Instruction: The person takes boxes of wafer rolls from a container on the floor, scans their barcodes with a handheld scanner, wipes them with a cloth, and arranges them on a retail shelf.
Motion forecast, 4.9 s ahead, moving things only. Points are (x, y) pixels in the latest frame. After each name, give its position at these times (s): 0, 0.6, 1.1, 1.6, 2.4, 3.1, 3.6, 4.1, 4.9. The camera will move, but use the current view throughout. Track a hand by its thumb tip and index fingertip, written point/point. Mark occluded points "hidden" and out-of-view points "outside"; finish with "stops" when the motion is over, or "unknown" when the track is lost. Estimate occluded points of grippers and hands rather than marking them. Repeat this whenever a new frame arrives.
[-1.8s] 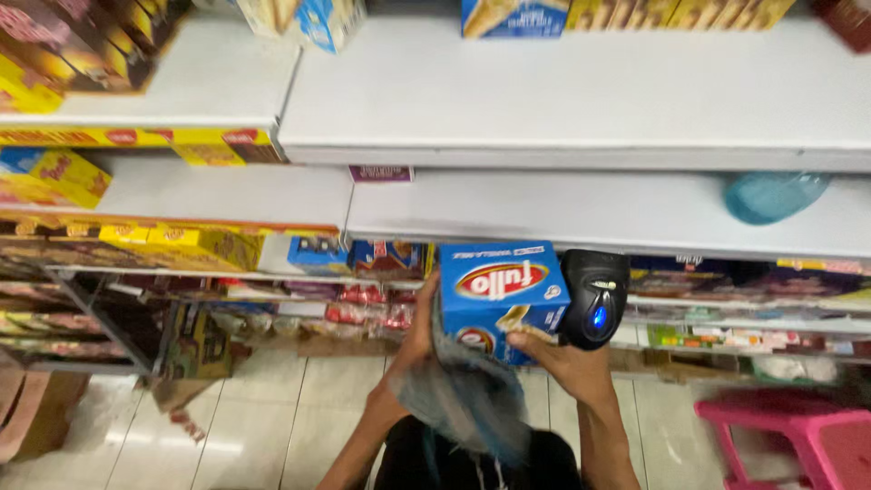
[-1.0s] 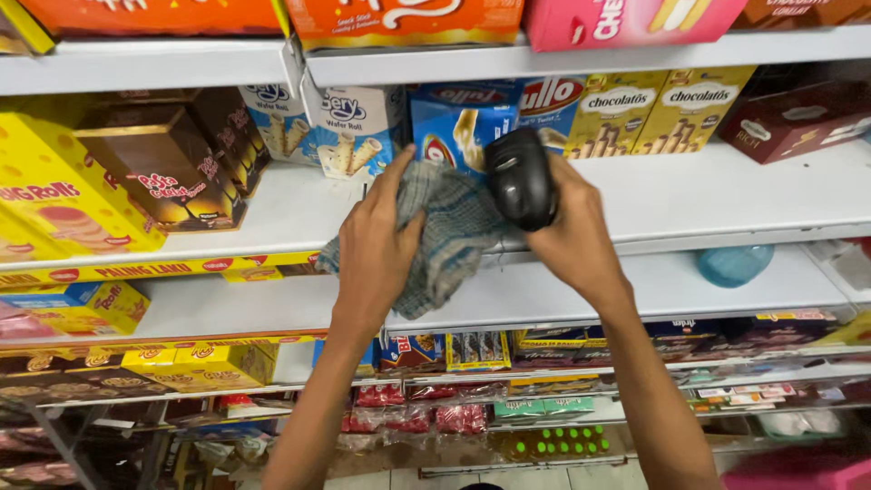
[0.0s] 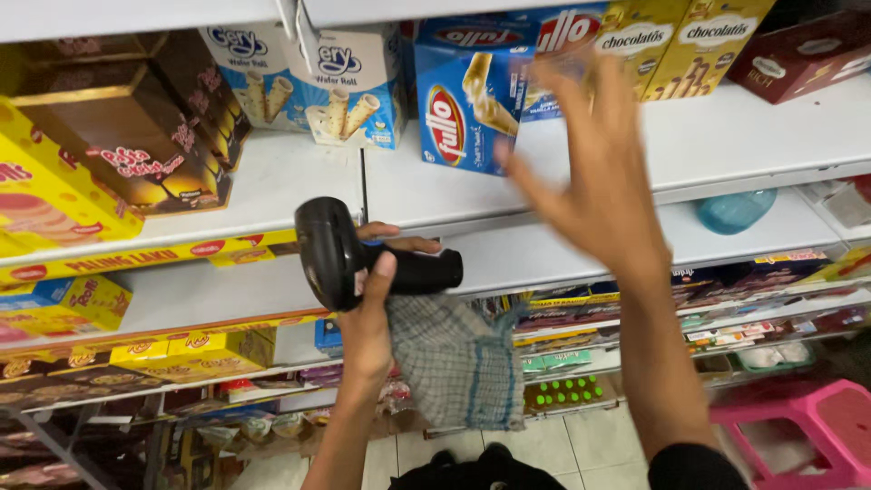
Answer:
blue Fullo wafer box: (471, 98) (453, 190) (439, 229) (472, 190) (446, 141) (468, 121) (451, 97) (442, 86) (442, 86)
black barcode scanner: (340, 256) (354, 273) (417, 351) (378, 268) (433, 220) (405, 202) (399, 188) (347, 168) (329, 235)
grey checked cloth: (456, 361) (416, 380) (431, 424) (401, 372) (414, 344) (385, 338) (376, 336) (368, 313) (358, 329)
white and blue Gery wafer roll box: (350, 88) (350, 88) (350, 88) (350, 88) (350, 88) (350, 88) (350, 88) (405, 117) (382, 125)
left hand: (393, 259)/(391, 235) (402, 271)/(388, 230) (474, 376)/(461, 322) (417, 269)/(391, 259) (451, 246)/(426, 195) (413, 228)/(392, 189) (414, 214)/(390, 201) (367, 202)/(376, 185) (372, 261)/(365, 240)
right hand: (500, 157)/(529, 75) (472, 262)/(487, 206) (435, 301)/(517, 210) (563, 226)/(500, 88) (563, 144)/(452, 100) (469, 179)/(498, 60) (456, 132)/(475, 30) (398, 129)/(417, 57) (379, 146)/(396, 70)

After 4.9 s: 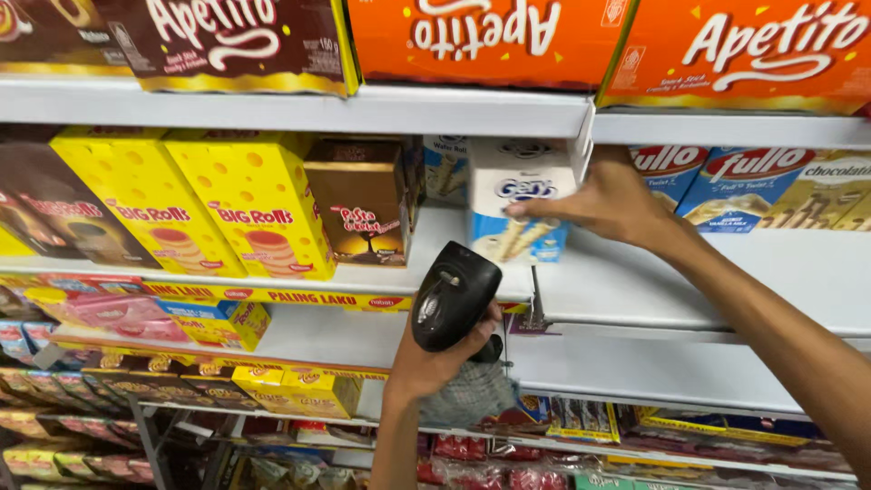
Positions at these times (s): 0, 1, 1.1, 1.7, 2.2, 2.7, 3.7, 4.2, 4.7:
black barcode scanner: (455, 295) (444, 301) (437, 289) (438, 267) (439, 256) (479, 256) (482, 265) (482, 276) (465, 402)
grey checked cloth: (470, 395) (453, 408) (449, 404) (444, 381) (448, 372) (463, 392) (486, 399) (462, 418) outside
white and blue Gery wafer roll box: (520, 201) (489, 186) (493, 190) (475, 186) (477, 188) (477, 188) (484, 199) (478, 204) (478, 204)
white and blue Gery wafer roll box: (445, 166) (445, 166) (445, 166) (445, 166) (537, 132) hidden hidden hidden hidden
left hand: (492, 328)/(488, 306) (482, 325)/(477, 310) (474, 309)/(465, 293) (468, 290)/(469, 281) (470, 279)/(470, 271) (499, 287)/(477, 247) (510, 292)/(488, 265) (502, 305)/(482, 291) (518, 413)/(517, 409)
right hand: (517, 221)/(536, 154) (491, 193)/(514, 129) (490, 197)/(519, 129) (498, 141)/(543, 117) (539, 119)/(540, 119) (534, 124)/(503, 122) (489, 212)/(526, 166) (508, 250)/(540, 182) outside/(527, 472)

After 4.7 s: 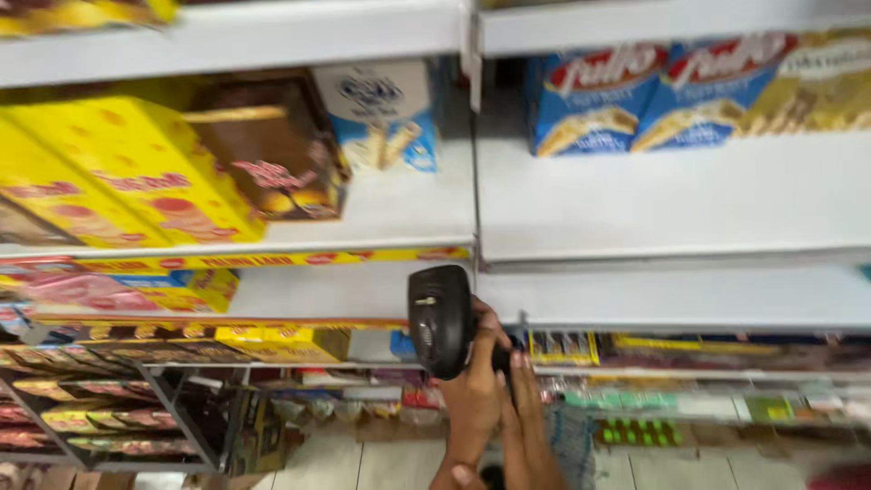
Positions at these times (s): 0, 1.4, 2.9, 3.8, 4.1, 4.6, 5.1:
black barcode scanner: (442, 321) outside outside outside outside outside outside
grey checked cloth: (572, 438) outside outside outside outside outside outside
left hand: (492, 323)/(491, 320) outside outside outside outside outside outside
right hand: (452, 458)/(503, 373) outside outside outside outside outside outside

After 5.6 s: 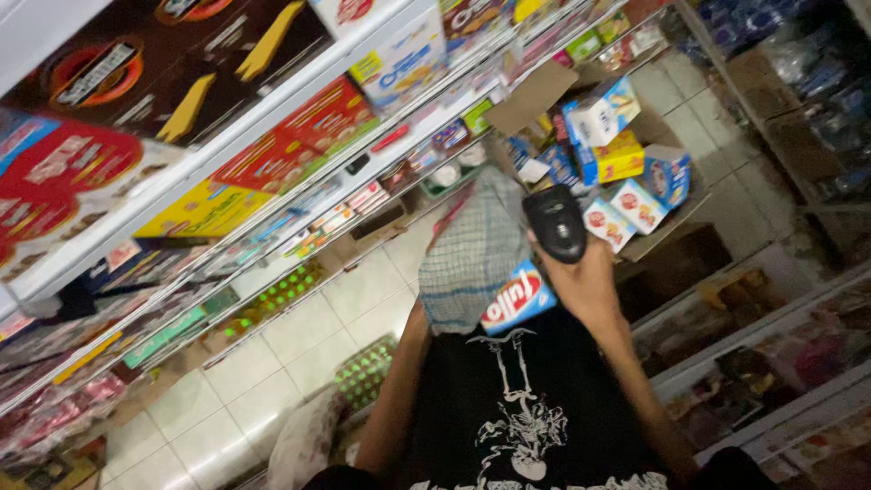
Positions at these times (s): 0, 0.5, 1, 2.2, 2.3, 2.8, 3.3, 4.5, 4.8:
black barcode scanner: (555, 223) (460, 272) (464, 266) (593, 277) (599, 286) (771, 242) (702, 209) (666, 153) (577, 168)
grey checked cloth: (472, 255) (380, 296) (324, 331) (445, 304) (442, 285) (558, 194) (569, 230) (561, 196) (502, 243)
blue Fullo wafer box: (514, 297) (413, 348) (397, 324) (509, 266) (517, 274) (686, 231) (629, 253) (670, 247) (635, 262)
left hand: (495, 267)/(487, 231) (376, 285)/(358, 270) (298, 318)/(291, 304) (453, 318)/(428, 260) (479, 336)/(455, 263) (603, 361)/(603, 289) (585, 192)/(576, 156) (602, 285)/(554, 197) (573, 309)/(475, 230)
right hand: (531, 244)/(540, 234) (432, 337)/(432, 260) (442, 331)/(443, 263) (526, 312)/(552, 262) (530, 318)/(563, 264) (656, 283)/(705, 236) (614, 270)/(647, 208) (698, 222)/(677, 195) (610, 260)/(588, 225)

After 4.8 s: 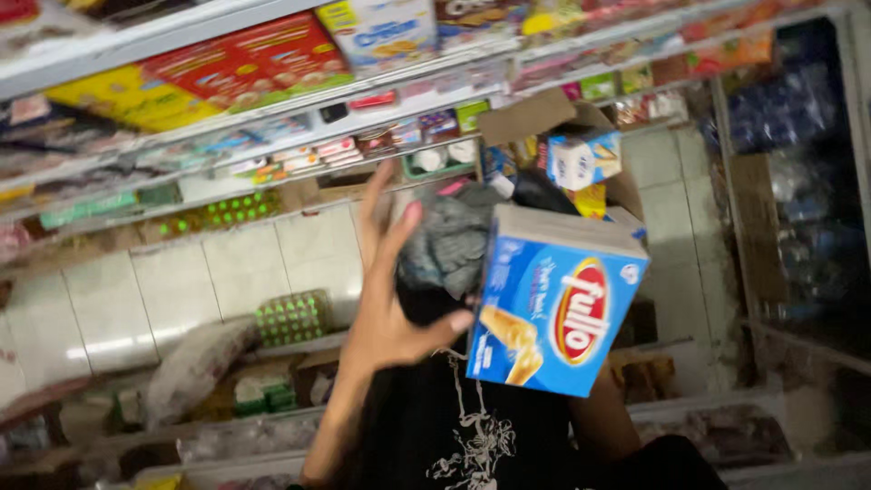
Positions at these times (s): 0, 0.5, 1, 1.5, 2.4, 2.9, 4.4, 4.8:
black barcode scanner: (542, 195) (378, 231) (342, 248) (294, 297) (244, 252) (262, 251) (95, 278) (35, 346)
grey checked cloth: (446, 240) (328, 286) (184, 343) (68, 311) (189, 311) (168, 330) outside outside
blue Fullo wafer box: (555, 302) (340, 288) (229, 261) (230, 313) (226, 304) (227, 306) (93, 312) outside
left hand: (469, 321)/(400, 209) (357, 305)/(295, 259) (91, 346)/(131, 278) (129, 362)/(25, 319) (158, 325)/(212, 290) (177, 353)/(179, 312) outside outside
right hand: (537, 292)/(532, 253) (357, 290)/(364, 236) (268, 271)/(298, 249) (226, 331)/(252, 288) (190, 311)/(225, 248) (213, 294)/(264, 237) (94, 329)/(93, 272) (85, 396)/(51, 379)

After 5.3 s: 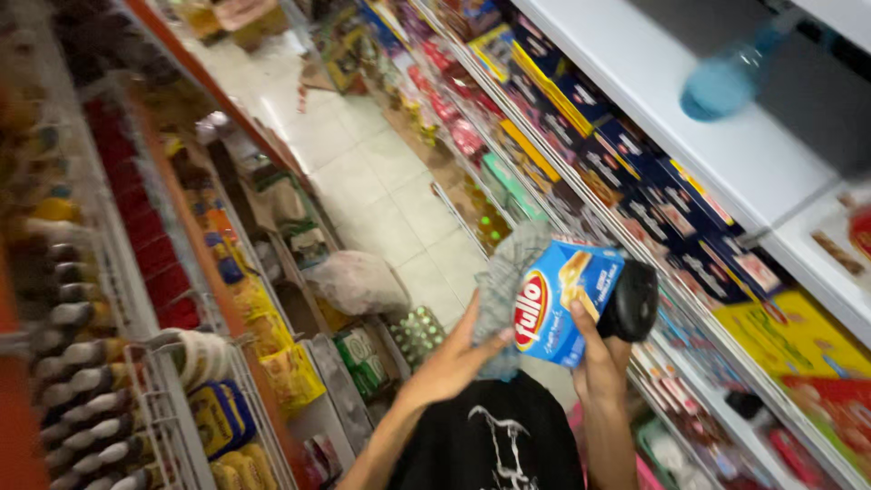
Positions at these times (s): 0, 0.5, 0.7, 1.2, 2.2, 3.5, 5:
black barcode scanner: (631, 301) (630, 283) (625, 274) (571, 312) (645, 307) (542, 325) (528, 346)
grey checked cloth: (504, 286) (470, 290) (452, 279) (450, 271) (426, 315) (432, 284) (456, 322)
blue Fullo wafer box: (565, 302) (552, 284) (540, 277) (504, 328) (540, 296) (479, 268) (437, 261)
left hand: (504, 331)/(486, 298) (466, 292)/(512, 302) (473, 327)/(498, 304) (452, 311)/(491, 331) (454, 338)/(462, 321) (492, 345)/(485, 299) (406, 256)/(430, 246)
right hand: (573, 312)/(595, 279) (585, 295)/(585, 269) (565, 288)/(601, 256) (511, 375)/(543, 312) (544, 331)/(597, 286) (507, 341)/(525, 316) (505, 368)/(514, 388)

